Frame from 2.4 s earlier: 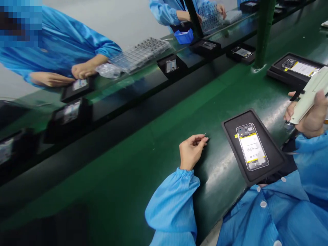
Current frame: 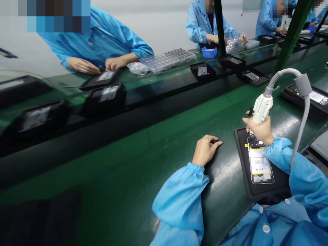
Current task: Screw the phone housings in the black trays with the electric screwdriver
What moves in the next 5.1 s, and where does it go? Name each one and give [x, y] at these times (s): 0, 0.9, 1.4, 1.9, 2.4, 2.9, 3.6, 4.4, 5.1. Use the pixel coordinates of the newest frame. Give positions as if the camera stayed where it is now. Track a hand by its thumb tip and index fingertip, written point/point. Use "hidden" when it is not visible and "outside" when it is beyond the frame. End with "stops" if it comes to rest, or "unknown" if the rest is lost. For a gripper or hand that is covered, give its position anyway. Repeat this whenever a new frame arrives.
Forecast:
white electric screwdriver: [262, 111] [261, 111] [262, 116] [293, 114] [314, 140] [289, 146] [272, 151] [263, 161] [266, 153]
left hand: [221, 142]/[219, 142] [217, 149]/[212, 148] [202, 154]/[202, 154] [216, 150]/[215, 153] [249, 166]/[250, 165] [256, 173]/[256, 166] [217, 150]/[213, 146] [205, 148]/[203, 147] [221, 140]/[220, 143]
right hand: [244, 118]/[246, 116] [243, 118]/[246, 116] [242, 124]/[244, 122] [266, 117]/[272, 110] [269, 150]/[267, 144] [255, 157]/[257, 155] [247, 163]/[246, 155] [240, 171]/[244, 167] [243, 167]/[245, 161]

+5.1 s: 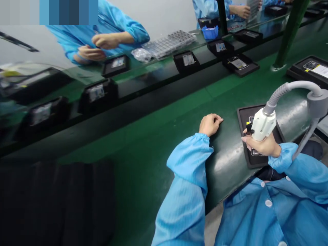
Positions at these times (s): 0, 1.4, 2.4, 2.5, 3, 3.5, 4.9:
white electric screwdriver: [263, 126] [279, 112] [277, 111] [271, 112] [266, 115] [267, 114] [280, 127]
left hand: [222, 120]/[221, 122] [251, 153]/[252, 149] [242, 149]/[242, 139] [243, 148]/[241, 138] [246, 150]/[241, 138] [238, 147]/[233, 135] [213, 138]/[214, 136]
right hand: [240, 138]/[243, 134] [259, 117]/[263, 111] [247, 123]/[253, 116] [244, 125]/[248, 118] [239, 128]/[241, 123] [241, 128]/[244, 123] [248, 134]/[253, 123]

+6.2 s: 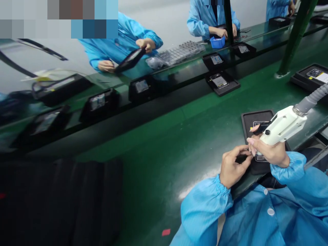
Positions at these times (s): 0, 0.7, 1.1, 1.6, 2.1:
white electric screwdriver: [282, 127] [272, 136] [271, 145] [281, 159] [299, 121]
black tray with phone housing: [221, 82] [221, 82] [221, 82] [221, 82] [224, 71]
left hand: [252, 158]/[252, 147] [231, 146]/[231, 138] [218, 141]/[218, 135] [219, 105]/[218, 103] [221, 94]/[222, 89]
right hand: [248, 138]/[251, 140] [247, 146]/[247, 143] [247, 153]/[250, 153] [253, 156]/[251, 151] [298, 114]/[292, 107]

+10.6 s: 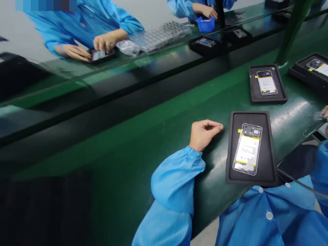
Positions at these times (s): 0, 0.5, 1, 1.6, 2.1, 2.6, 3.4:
white electric screwdriver: hidden [276, 93] [267, 98] [264, 101] [253, 98] [253, 98] [249, 105]
left hand: [224, 128]/[221, 127] [242, 139]/[242, 131] [242, 139]/[238, 128] [243, 139]/[236, 126] [232, 134]/[230, 123] [232, 135]/[230, 124] [237, 140]/[240, 135]

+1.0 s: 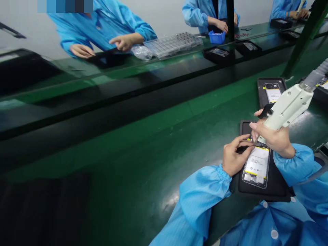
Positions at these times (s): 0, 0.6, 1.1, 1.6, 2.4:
white electric screwdriver: [286, 111] [283, 113] [268, 109] [268, 109] [264, 115]
left hand: [253, 147]/[250, 136] [254, 148]/[248, 135] [243, 142]/[240, 131] [243, 143]/[241, 132] [246, 148]/[249, 143]
right hand: [250, 123]/[254, 117] [248, 125]/[252, 119] [245, 119]/[249, 115] [245, 120]/[249, 115] [248, 122]/[250, 125]

